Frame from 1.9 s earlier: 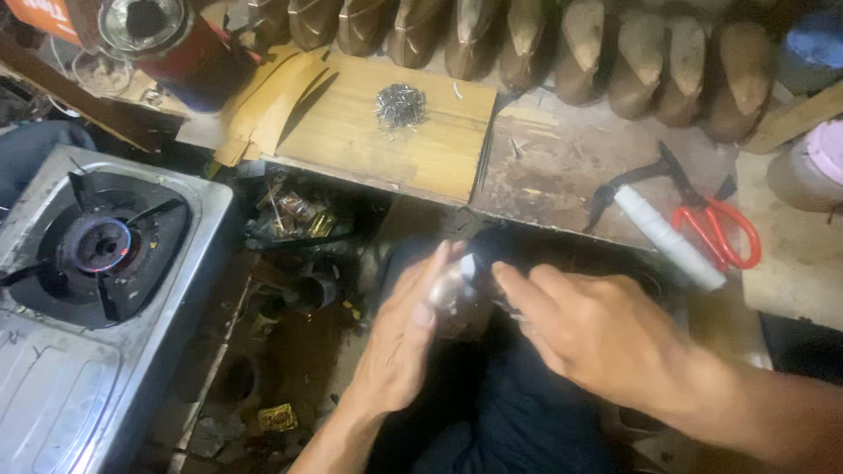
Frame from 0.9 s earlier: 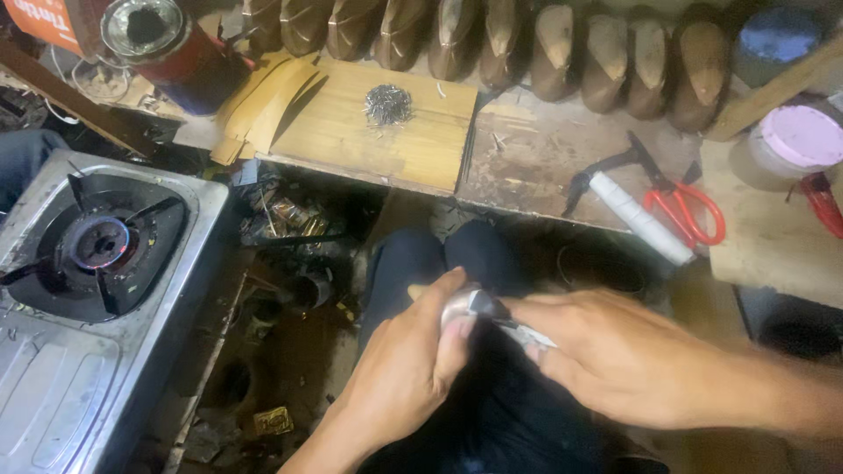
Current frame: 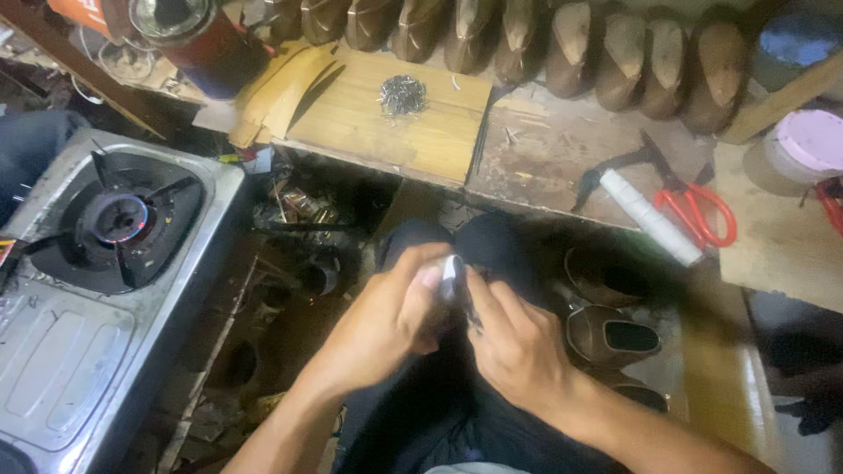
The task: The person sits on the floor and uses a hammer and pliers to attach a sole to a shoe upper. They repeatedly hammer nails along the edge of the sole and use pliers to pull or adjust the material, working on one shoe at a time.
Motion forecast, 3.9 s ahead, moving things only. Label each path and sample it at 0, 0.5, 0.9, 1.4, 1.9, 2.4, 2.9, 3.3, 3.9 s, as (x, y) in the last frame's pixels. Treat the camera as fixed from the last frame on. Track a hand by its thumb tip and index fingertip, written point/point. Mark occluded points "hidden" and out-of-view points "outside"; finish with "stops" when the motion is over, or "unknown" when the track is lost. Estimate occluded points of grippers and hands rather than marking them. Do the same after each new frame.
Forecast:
brown shoe on a wooden last: (443, 287) (466, 309) (446, 304) (465, 313) (440, 303) (421, 307) (427, 294) (461, 303) (447, 300)
pliers with white-wrapped handles: (470, 311) (508, 329) (468, 325) (505, 356) (457, 325) (470, 291) (476, 335) (488, 338) (465, 336)
left hand: (433, 273)/(448, 255) (464, 324)/(462, 276) (434, 297)/(450, 264) (460, 345)/(466, 293) (427, 300)/(440, 272) (401, 302)/(414, 279) (406, 308)/(412, 270) (446, 336)/(442, 278) (422, 316)/(427, 278)
right hand: (472, 324)/(469, 271) (539, 362)/(500, 299) (476, 328)/(466, 280) (530, 390)/(486, 324) (464, 334)/(462, 294) (448, 312)/(454, 275) (464, 343)/(446, 338) (511, 370)/(479, 324) (480, 366)/(456, 310)

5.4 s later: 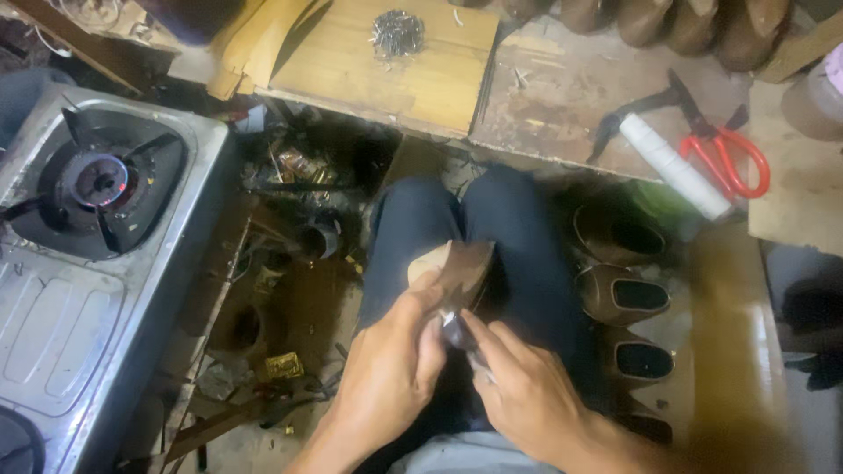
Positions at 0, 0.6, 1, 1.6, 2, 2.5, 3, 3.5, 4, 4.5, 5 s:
brown shoe on a wooden last: (450, 283) (450, 284) (449, 290) (450, 281) (446, 266) (438, 258) (444, 301) (447, 274) (491, 245) (485, 243) (480, 237)
pliers with white-wrapped handles: (472, 350) (486, 374) (473, 375) (466, 373) (465, 358) (447, 326) (478, 368) stops
left hand: (436, 326)/(434, 284) (444, 345)/(438, 305) (433, 347)/(431, 306) (434, 333)/(425, 310) (420, 309)/(414, 286) (390, 273)/(404, 255) (425, 265)/(420, 278) (442, 210)/(428, 239) (476, 134)/(495, 161) (473, 140)/(496, 163) (470, 136)/(495, 160)
right hand: (479, 371)/(468, 313) (474, 391)/(462, 343) (470, 391)/(461, 355) (464, 375)/(466, 368) (464, 359)/(463, 357) (435, 314)/(460, 315) (762, 418)/(667, 354) (556, 312)/(547, 284) (573, 296)/(571, 277) (595, 244)/(584, 224) (615, 113)/(642, 77)

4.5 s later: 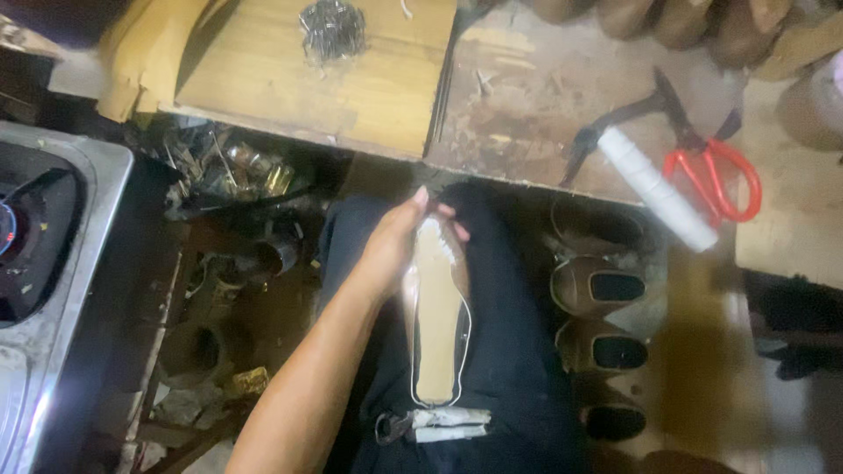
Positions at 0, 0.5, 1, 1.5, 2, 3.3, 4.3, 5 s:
brown shoe on a wooden last: (436, 313) (430, 307) (438, 302) (434, 297) (434, 295) (436, 306) (438, 309) (428, 314)
hammer with white-wrapped handle: (643, 175) (643, 175) (739, 200) (685, 282) (714, 326) (522, 265) (511, 269) (593, 168)
left hand: (418, 192)/(448, 214) (415, 187)/(447, 210) (418, 178)/(453, 207) (411, 173)/(452, 208) (411, 174)/(449, 204) (422, 180)/(455, 208) (415, 176)/(456, 203) (389, 176)/(451, 203)
right hand: (548, 388)/(539, 342) (579, 185)/(612, 144) (679, 218)/(690, 182) (554, 269)/(553, 233) (598, 302)/(604, 234) (511, 278)/(511, 259) (507, 299)/(511, 271) (572, 201)/(598, 150)

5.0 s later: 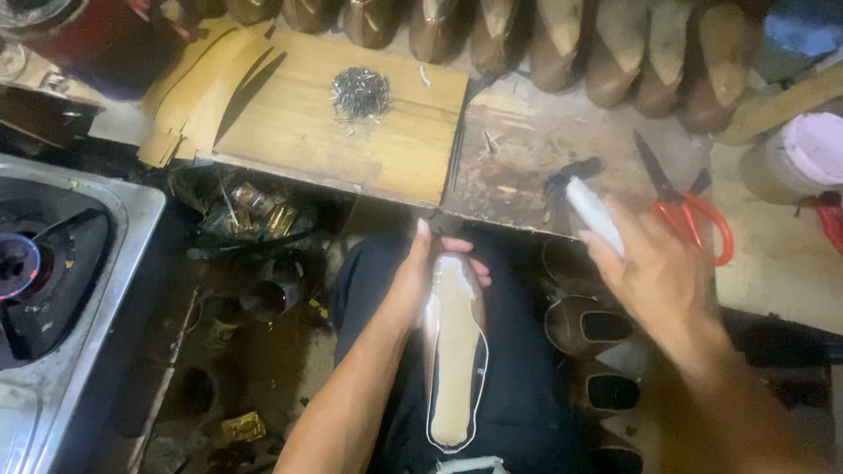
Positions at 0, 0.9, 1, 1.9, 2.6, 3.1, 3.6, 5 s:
brown shoe on a wooden last: (453, 349) (461, 366) (457, 376) (503, 421) (455, 374) (448, 364) (446, 363) (434, 347)
pliers with white-wrapped handles: (461, 467) outside outside (537, 410) (449, 166) (479, 167) (494, 175) (494, 175)
hammer with white-wrapped handle: (595, 217) (608, 236) stops
left hand: (419, 222)/(471, 246) (425, 242)/(470, 260) (415, 257)/(467, 272) (502, 341)/(515, 328) (420, 266)/(454, 273) (417, 258)/(451, 265) (408, 264)/(444, 268) (286, 339)/(345, 289)
right hand: (585, 246)/(605, 204) outside outside (552, 447)/(531, 415) (478, 191)/(456, 166) (482, 197)/(489, 162) (492, 328)/(489, 294) (545, 408)/(529, 356)

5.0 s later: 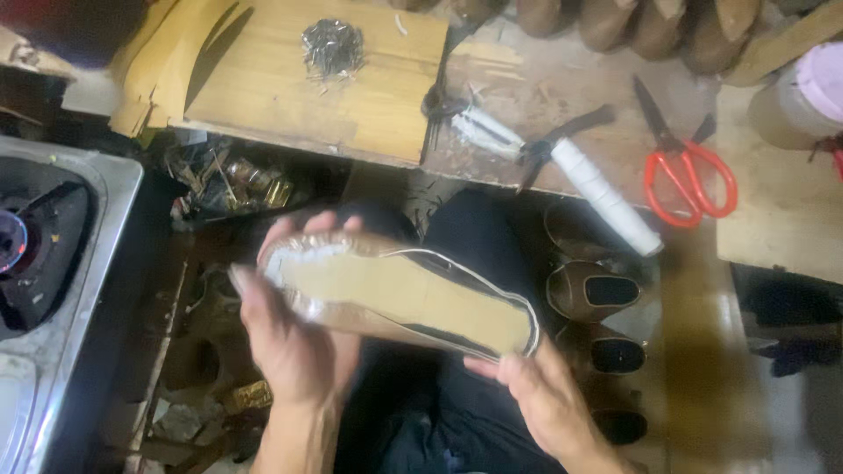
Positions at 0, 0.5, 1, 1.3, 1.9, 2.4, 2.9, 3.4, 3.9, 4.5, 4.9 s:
brown shoe on a wooden last: (398, 295) (449, 361) (451, 362) (463, 371) (461, 383) (458, 373) (431, 355) (408, 340) (434, 339) (416, 343) (418, 344)
pliers with white-wrapped handles: (474, 124) (474, 124) (474, 124) (474, 124) (474, 124) (474, 124) (474, 124) (474, 99) (489, 328) (481, 315) (477, 206)
left hand: (229, 282)/(294, 233) (452, 356)/(432, 276) (450, 329)/(445, 258) (448, 331)/(459, 270) (457, 329)/(463, 288) (440, 311)/(458, 285) (426, 306)/(406, 245) (407, 305)/(384, 244) (437, 313)/(419, 239) (417, 301)/(401, 239) (422, 297)/(405, 231)
right hand: (518, 356)/(508, 307) (458, 339)/(463, 259) (475, 321)/(460, 271) (497, 321)/(480, 293) (485, 324)/(484, 301) (476, 325)/(478, 300) (510, 160)/(515, 134) (479, 105)/(478, 83) (491, 342)/(476, 334) (467, 327)/(460, 317) (474, 221)/(484, 221)

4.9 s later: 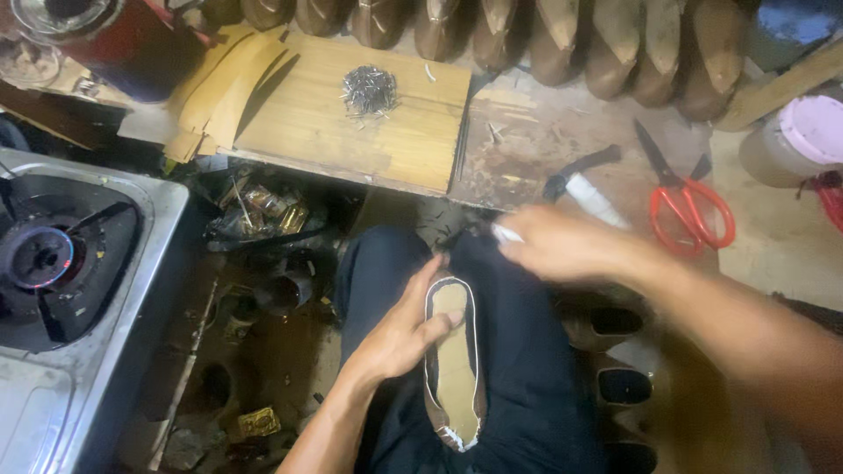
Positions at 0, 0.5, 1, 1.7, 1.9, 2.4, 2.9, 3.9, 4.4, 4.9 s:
brown shoe on a wooden last: (453, 361) (437, 356) (493, 373) (490, 382) (473, 376) (473, 379) (477, 380) (480, 374) stops
pliers with white-wrapped handles: (501, 234) (494, 266) (561, 368) (569, 384) (524, 366) (515, 357) (510, 361) (546, 367) (523, 374) (535, 374)
left hand: (457, 317)/(439, 256) (443, 318)/(419, 257) (500, 372)/(478, 292) (505, 385)/(495, 310) (488, 360)/(476, 295) (478, 346)/(470, 284) (471, 332)/(470, 287) (459, 344)/(463, 298) (467, 346)/(471, 299) (476, 352)/(475, 305)
right hand: (504, 248)/(511, 248) (489, 281)/(498, 284) (557, 385)/(563, 390) (564, 396)/(558, 400) (514, 378)/(500, 351) (505, 362)/(506, 375) (499, 369)/(492, 369) (548, 382)/(511, 360) (541, 391)/(502, 364) (525, 373)/(524, 396)

